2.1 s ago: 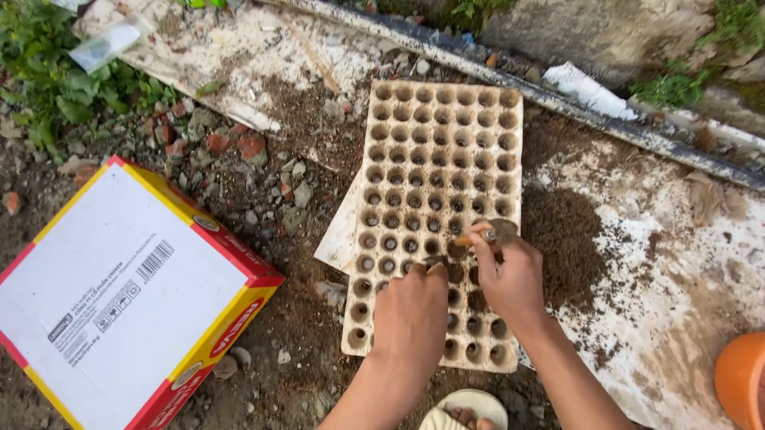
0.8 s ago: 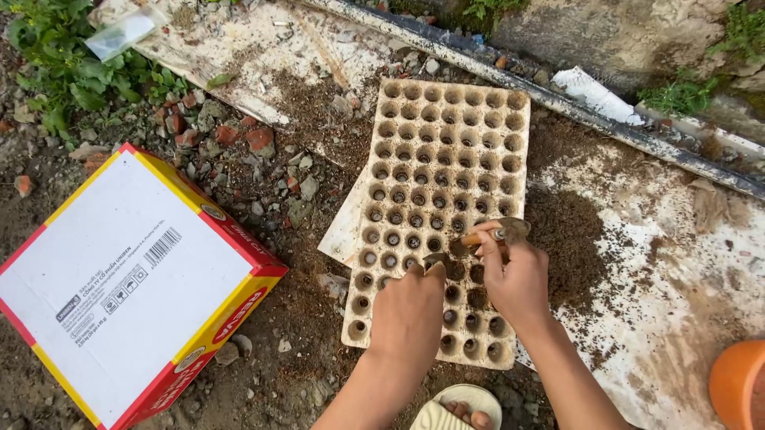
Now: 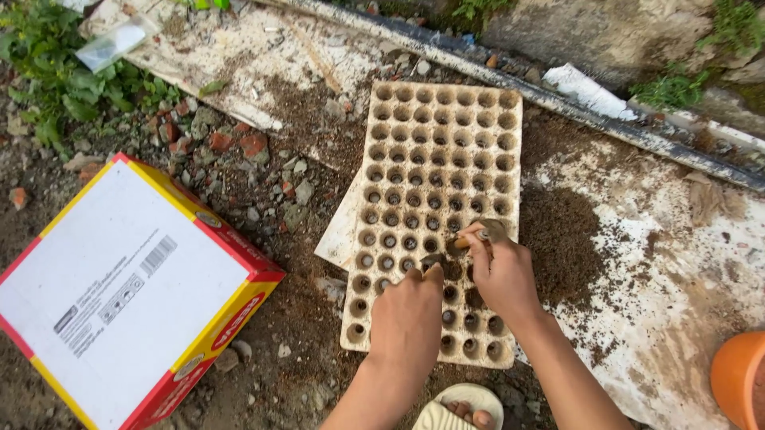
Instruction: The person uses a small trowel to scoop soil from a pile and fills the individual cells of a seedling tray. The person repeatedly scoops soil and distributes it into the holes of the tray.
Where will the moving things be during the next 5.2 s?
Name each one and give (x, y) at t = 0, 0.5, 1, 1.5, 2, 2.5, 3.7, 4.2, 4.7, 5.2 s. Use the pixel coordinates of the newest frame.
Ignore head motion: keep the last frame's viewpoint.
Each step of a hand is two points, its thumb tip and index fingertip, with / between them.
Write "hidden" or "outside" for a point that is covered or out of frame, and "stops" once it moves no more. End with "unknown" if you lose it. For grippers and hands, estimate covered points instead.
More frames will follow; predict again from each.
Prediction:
small wooden-handled trowel: (428, 264) (430, 262) (433, 259) (433, 260) (434, 259) (434, 259) (433, 261) (427, 258) (487, 189) (582, 196)
small wooden-handled trowel: (480, 235) (485, 230) (475, 231) (470, 230) (483, 238) (469, 238) (468, 233) (585, 279) (744, 349) (703, 262)
left hand: (408, 303)/(425, 272) (409, 309)/(425, 273) (416, 300)/(430, 267) (414, 300)/(430, 270) (409, 301)/(429, 269) (416, 300)/(434, 262) (411, 305)/(432, 268) (408, 282)/(424, 261) (478, 202)/(455, 196) (559, 201)/(556, 195)
right hand: (471, 236)/(462, 236) (473, 233)/(461, 232) (464, 231)/(457, 234) (466, 233)/(460, 224) (474, 239)/(465, 230) (462, 242)/(457, 238) (464, 237)/(460, 226) (571, 283)/(557, 287) (755, 371)/(760, 386) (723, 284)/(716, 271)

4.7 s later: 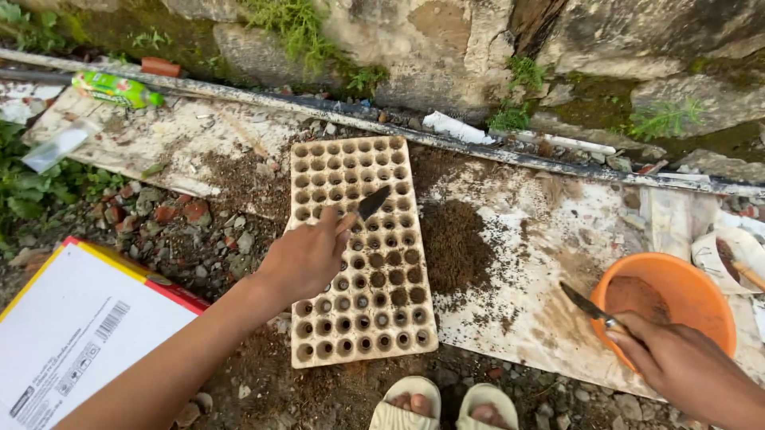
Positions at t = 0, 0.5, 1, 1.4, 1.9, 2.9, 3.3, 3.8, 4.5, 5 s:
small wooden-handled trowel: (356, 216) (461, 205) (470, 218) (476, 256) (466, 279) (470, 289) (457, 300) (379, 333) (383, 351) (377, 354)
small wooden-handled trowel: (610, 321) (572, 248) (522, 253) (523, 257) (545, 277) (513, 286) (543, 273) (488, 299) (423, 338) (417, 326)
left hand: (345, 230)/(331, 227) (441, 213)/(439, 207) (456, 246)/(458, 232) (474, 258)/(464, 262) (465, 292)/(458, 285) (471, 309)/(466, 300) (447, 321)/(455, 313) (370, 357)/(374, 343) (380, 367)/(379, 359) (374, 364)/(376, 373)
right hand: (618, 339)/(627, 352) (588, 265)/(585, 254) (528, 268)/(519, 260) (524, 268)/(517, 272) (554, 302)/(549, 281) (520, 308)/(516, 288) (547, 289)/(541, 276) (498, 323)/(492, 299) (445, 348)/(428, 332) (438, 332)/(432, 336)

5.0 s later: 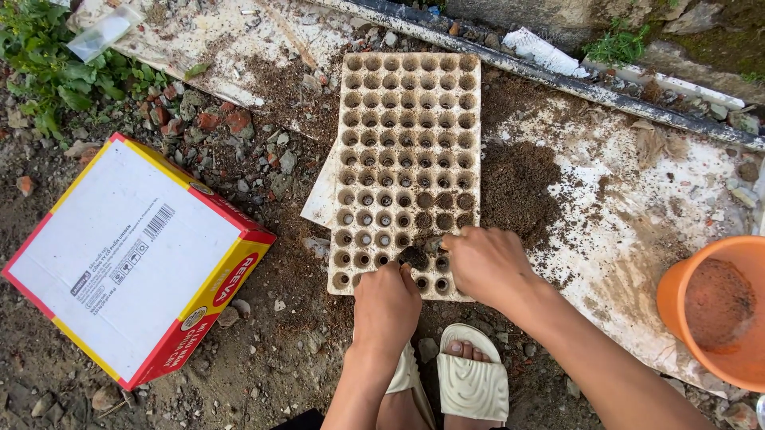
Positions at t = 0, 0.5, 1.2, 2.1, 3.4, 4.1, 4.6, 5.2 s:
small wooden-handled trowel: (405, 264) (405, 253) (411, 251) (413, 245) (401, 248) (388, 252) (389, 254) (395, 256)
small wooden-handled trowel: (443, 246) (443, 244) (444, 245) (444, 246) (466, 214) (417, 235) (423, 234) (443, 230)
left hand: (403, 270)/(402, 282) (403, 264)/(401, 278) (408, 272)/(405, 278) (404, 273)/(407, 270) (378, 273)/(391, 265) (364, 281)/(391, 257) (367, 282)/(391, 259) (374, 279)/(393, 258)
right hand: (463, 251)/(457, 258) (461, 255)/(453, 247) (462, 257)/(452, 247) (464, 257)/(450, 250) (450, 233)/(446, 222) (416, 242)/(415, 237) (414, 243)/(414, 239) (430, 234)/(426, 230)

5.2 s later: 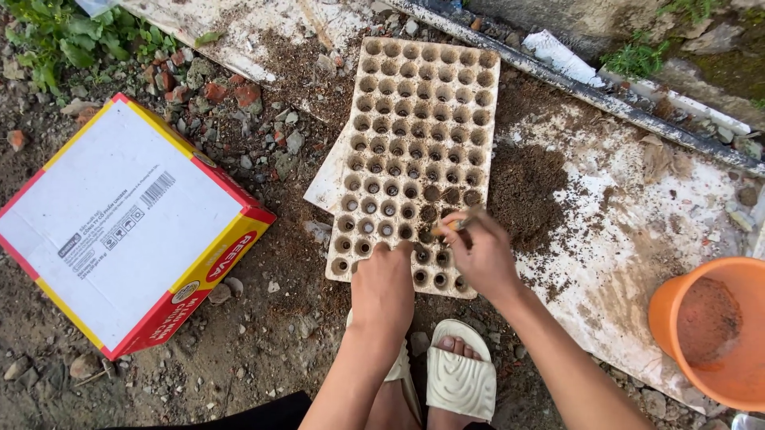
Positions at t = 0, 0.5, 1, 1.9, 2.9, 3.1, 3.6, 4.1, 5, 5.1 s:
small wooden-handled trowel: (458, 225) (452, 220) (479, 219) (455, 224) (439, 220) (432, 220) (444, 218) (437, 216) (479, 210) (498, 208)
right hand: (444, 227)/(440, 223) (437, 224)/(436, 223) (460, 218)/(456, 216) (440, 226)/(435, 221) (426, 225)/(425, 220) (421, 225)/(422, 220) (430, 225)/(431, 220) (426, 221)/(424, 218) (463, 215)/(456, 212) (483, 217)/(472, 212)

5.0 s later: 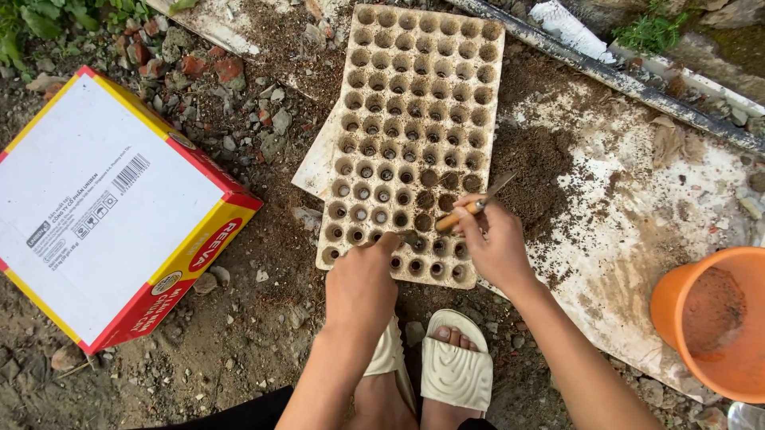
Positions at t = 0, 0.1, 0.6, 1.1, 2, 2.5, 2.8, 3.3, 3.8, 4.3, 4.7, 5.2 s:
small wooden-handled trowel: (398, 238) (393, 239) (400, 239) (403, 240) (402, 240) (402, 242) (402, 242) (401, 240) (399, 242) (399, 244) (405, 247) (516, 187)
small wooden-handled trowel: (476, 207) (496, 205) (435, 217) (438, 216) (435, 213) (438, 211) (439, 216) (432, 211) (440, 214) (434, 211) (465, 214) (564, 224)
left hand: (375, 263)/(393, 245) (375, 266)/(387, 249) (374, 273)/(399, 240) (372, 276)/(403, 239) (376, 277)/(404, 240) (380, 283)/(403, 245) (380, 282)/(404, 242) (379, 281)/(401, 242) (379, 280)/(400, 242) (381, 282)/(397, 255) (389, 267)/(394, 254) (512, 214)/(508, 194)
right hand: (459, 212)/(451, 208) (480, 214)/(468, 209) (431, 217)/(431, 217) (433, 222)/(433, 222) (429, 219)/(429, 220) (430, 217)/(427, 217) (429, 219)/(425, 216) (425, 219)/(434, 224) (432, 215)/(428, 211) (425, 213)/(421, 209) (456, 219)/(447, 207) (573, 229)/(559, 232)

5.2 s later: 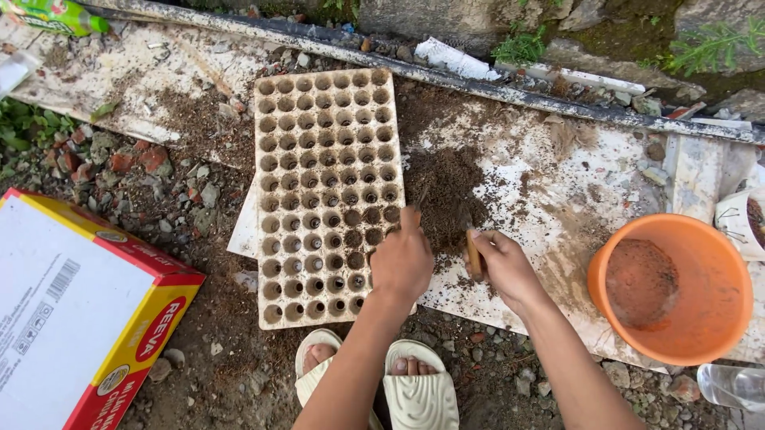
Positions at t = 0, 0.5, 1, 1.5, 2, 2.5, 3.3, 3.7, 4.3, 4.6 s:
small wooden-handled trowel: (414, 209) (422, 217) (423, 228) (427, 221) (395, 251) (319, 289) (328, 287) (327, 288) (320, 283) (326, 280)
small wooden-handled trowel: (471, 233) (449, 220) (461, 232) (453, 226) (457, 242) (379, 278) (382, 261) (377, 266) (381, 273) (383, 267)
left hand: (414, 235)/(411, 217) (419, 230)/(419, 225) (418, 232)/(424, 239) (421, 223)/(429, 227) (381, 259)/(395, 259) (315, 296)/(324, 300) (323, 290)/(326, 308) (327, 294)/(325, 312) (317, 291)/(316, 310) (325, 287)/(323, 304)
right hand: (476, 236)/(471, 241) (452, 221)/(449, 228) (466, 237)/(460, 239) (454, 230)/(455, 234) (463, 249)/(456, 250) (399, 291)/(386, 275) (401, 268)/(391, 258) (393, 270)/(385, 263) (396, 279)/(390, 269) (398, 273)/(392, 263)

